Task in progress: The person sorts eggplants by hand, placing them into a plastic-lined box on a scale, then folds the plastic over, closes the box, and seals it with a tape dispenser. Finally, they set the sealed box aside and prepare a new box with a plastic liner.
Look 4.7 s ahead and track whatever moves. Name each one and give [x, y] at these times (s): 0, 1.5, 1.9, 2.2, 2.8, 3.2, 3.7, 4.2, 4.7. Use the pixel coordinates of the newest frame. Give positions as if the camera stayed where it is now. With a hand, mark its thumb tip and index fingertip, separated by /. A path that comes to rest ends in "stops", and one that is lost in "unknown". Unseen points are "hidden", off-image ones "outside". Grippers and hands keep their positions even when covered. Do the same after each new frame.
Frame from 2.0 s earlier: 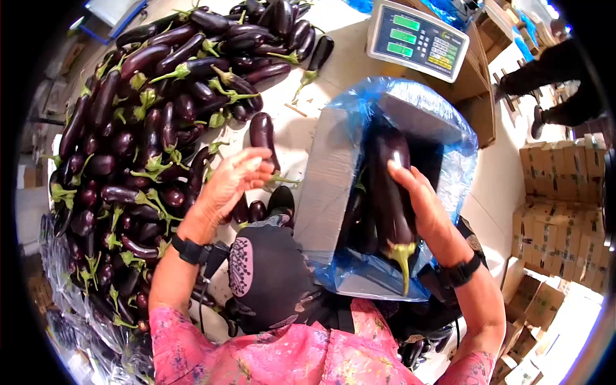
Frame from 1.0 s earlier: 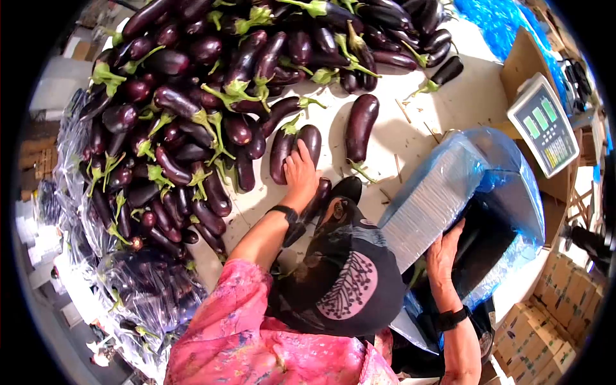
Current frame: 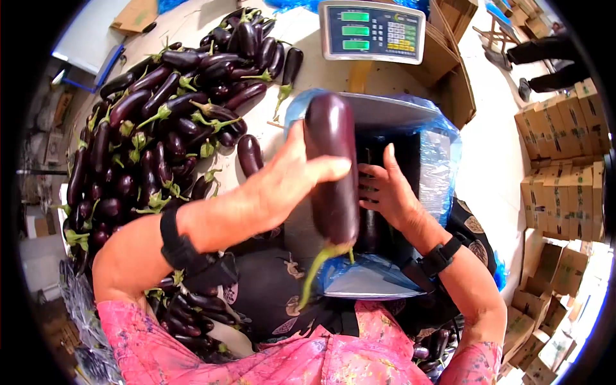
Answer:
long purple eggplant: [332, 171] [374, 174] [371, 174] [371, 177] [381, 176] stops
plump purple eggplant: hidden [198, 247] [215, 255] [228, 276] [262, 252] [390, 233] [399, 227] [402, 218] [395, 222]
left hand: [344, 165]/[334, 130] [212, 250]/[202, 249] [218, 252]/[210, 255] [217, 278]/[226, 267] [259, 262]/[257, 195] [407, 245]/[382, 181] [410, 245]/[400, 179] [406, 244]/[398, 180] [394, 220]/[396, 189]
right hand: [390, 145]/[356, 170] [367, 186]/[393, 158] [367, 189]/[390, 159] [368, 191]/[389, 159] [400, 171]/[403, 160] [417, 170]/[422, 153] [411, 174]/[416, 163] [412, 176]/[418, 166] [461, 165]/[461, 150]

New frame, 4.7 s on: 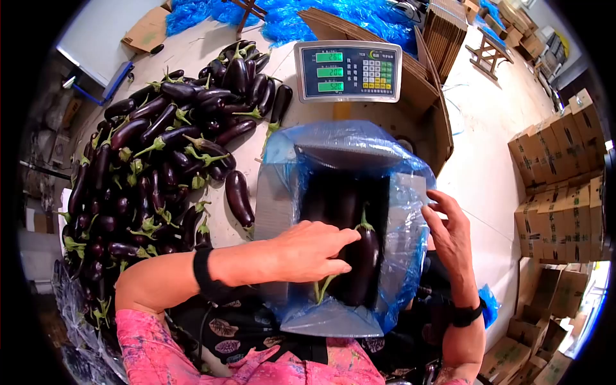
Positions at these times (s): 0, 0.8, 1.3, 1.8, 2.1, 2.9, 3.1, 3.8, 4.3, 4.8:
blue plastic liner: [346, 226] [346, 226] [346, 226] [341, 223] [339, 219] [346, 238] [344, 235] [342, 234] [341, 235] [345, 262]
left hand: [346, 266]/[353, 235] [321, 212]/[330, 193] [279, 141]/[287, 127] [284, 145]/[290, 142] [285, 124]/[290, 124] [275, 181]/[263, 146] [275, 174]/[259, 138] [272, 173]/[274, 152] [267, 176]/[271, 166] [280, 303]/[281, 295]
right hand: [425, 210]/[429, 193] [426, 201]/[432, 184] [425, 198]/[438, 180] [409, 168]/[409, 167] [420, 152]/[419, 157] [445, 185]/[447, 194] [452, 167]/[448, 167] [434, 166]/[423, 171] [434, 169]/[430, 173] [346, 298]/[338, 292]

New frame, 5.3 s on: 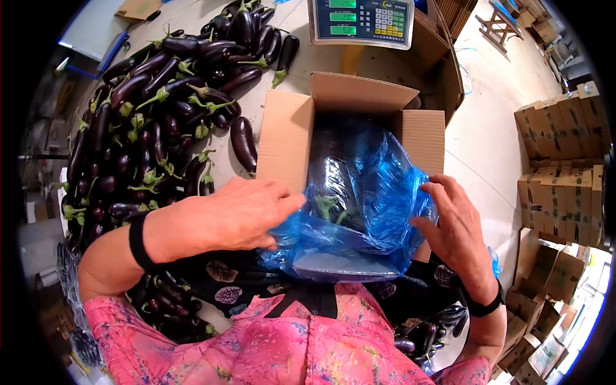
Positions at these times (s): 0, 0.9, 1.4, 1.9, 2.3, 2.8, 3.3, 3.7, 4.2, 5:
blue plastic liner: [354, 204] [367, 223] [372, 215] [381, 172] [381, 168] [367, 177] [352, 159] [356, 168] [343, 160] [353, 172]
left hand: [265, 238]/[298, 198] [283, 288]/[300, 250] [295, 183]/[292, 177] [291, 154]/[315, 121] [323, 196]/[352, 155] [372, 193]/[383, 172] [341, 134]/[346, 123] [364, 155]/[368, 140] [342, 123]/[343, 117] [341, 121]/[359, 113]
right hand: [419, 217]/[426, 185] [408, 275]/[408, 270] [441, 195]/[442, 187] [432, 216]/[425, 187] [408, 238]/[423, 183] [391, 180]/[381, 168] [385, 193]/[384, 171] [374, 148]/[376, 145] [337, 174]/[345, 150] [328, 169]/[342, 142]

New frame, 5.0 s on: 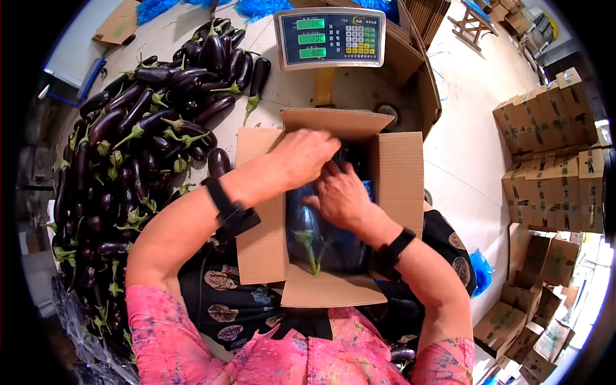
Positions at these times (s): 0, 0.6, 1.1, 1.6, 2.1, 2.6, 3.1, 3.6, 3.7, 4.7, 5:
blue plastic liner: [329, 217] [343, 232] stops
cardboard box: [329, 205] [330, 217] [329, 209] [327, 209] [308, 207] [323, 192] [324, 190] [327, 190] [325, 191] [334, 187] [331, 187]
left hand: [315, 156]/[333, 145] [308, 186]/[318, 171] [323, 249]/[336, 179] [316, 253]/[347, 193] [268, 157]/[266, 125] [340, 147]/[322, 96] [340, 152]/[349, 118] [343, 136]/[344, 114] [343, 133]/[346, 113] [346, 126]/[348, 113] [345, 126]/[346, 112]
right hand: [306, 203]/[318, 173] [340, 291]/[344, 249] [350, 258]/[354, 230] [353, 261]/[386, 207] [338, 287]/[336, 234] [329, 268]/[329, 215] [331, 275]/[335, 220] [477, 261]/[484, 247] [461, 271]/[466, 261] [392, 259]/[406, 257] [401, 255]/[407, 256]

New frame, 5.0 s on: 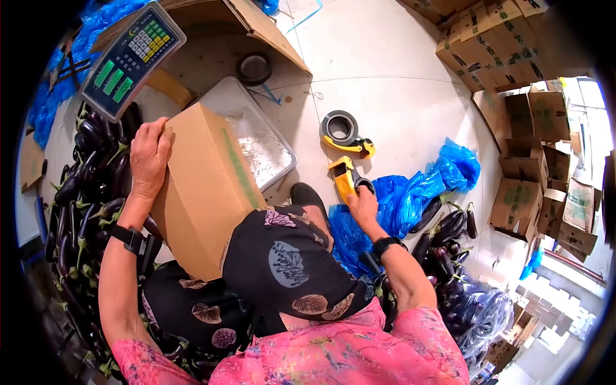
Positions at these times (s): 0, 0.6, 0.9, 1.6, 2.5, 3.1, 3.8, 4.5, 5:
cardboard box: [207, 188] [194, 186] [194, 186] [194, 186] [194, 186] [194, 186] [194, 186] [188, 201] [189, 204]
yellow tape dispenser: [348, 181] [326, 133] [266, 137] [189, 215] [151, 211] [150, 215] [146, 216] [170, 206] [179, 204]
left hand: [168, 134]/[164, 118] [268, 214]/[270, 137] [172, 244]/[170, 158] [94, 246]/[106, 245] [106, 240]/[111, 244] [145, 223]/[145, 224] [188, 203]/[183, 201] [163, 148]/[149, 125] [159, 143]/[157, 132]
right hand: [350, 195]/[358, 191] [364, 163]/[323, 134] [228, 242]/[224, 162] [183, 244]/[145, 190] [173, 218]/[144, 189] [179, 210]/[156, 186] [182, 209]/[156, 184] [179, 202]/[156, 184] [190, 202]/[164, 183]

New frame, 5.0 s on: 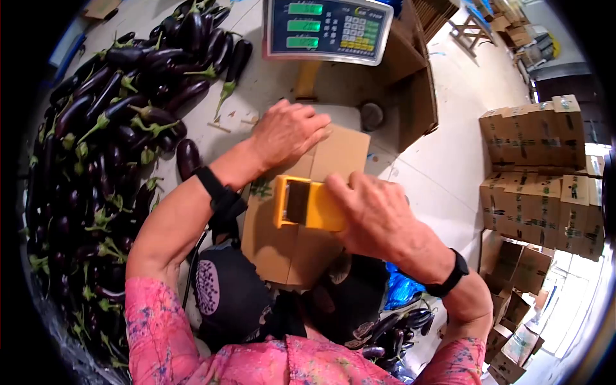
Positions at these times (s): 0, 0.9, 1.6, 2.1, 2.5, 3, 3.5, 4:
cardboard box: [303, 204] [304, 197] [290, 178] [275, 178] [278, 178] [289, 175] [304, 184] [271, 175]
yellow tape dispenser: [310, 204] [366, 215] [280, 168] [278, 173] [361, 207] [348, 207] [336, 191] [282, 171]
left hand: [322, 134]/[324, 122] [261, 159]/[271, 159] [249, 133]/[261, 126] [243, 137]/[246, 124] [244, 137]/[247, 129] [247, 138]/[263, 144] [259, 140]/[270, 145] [239, 127]/[248, 120]
right hand: [344, 219]/[338, 188] [366, 223]/[373, 202] [312, 191]/[319, 164] [299, 195]/[311, 165] [369, 228]/[384, 206] [352, 218]/[359, 196] [359, 211]/[370, 191] [309, 196]/[326, 166]

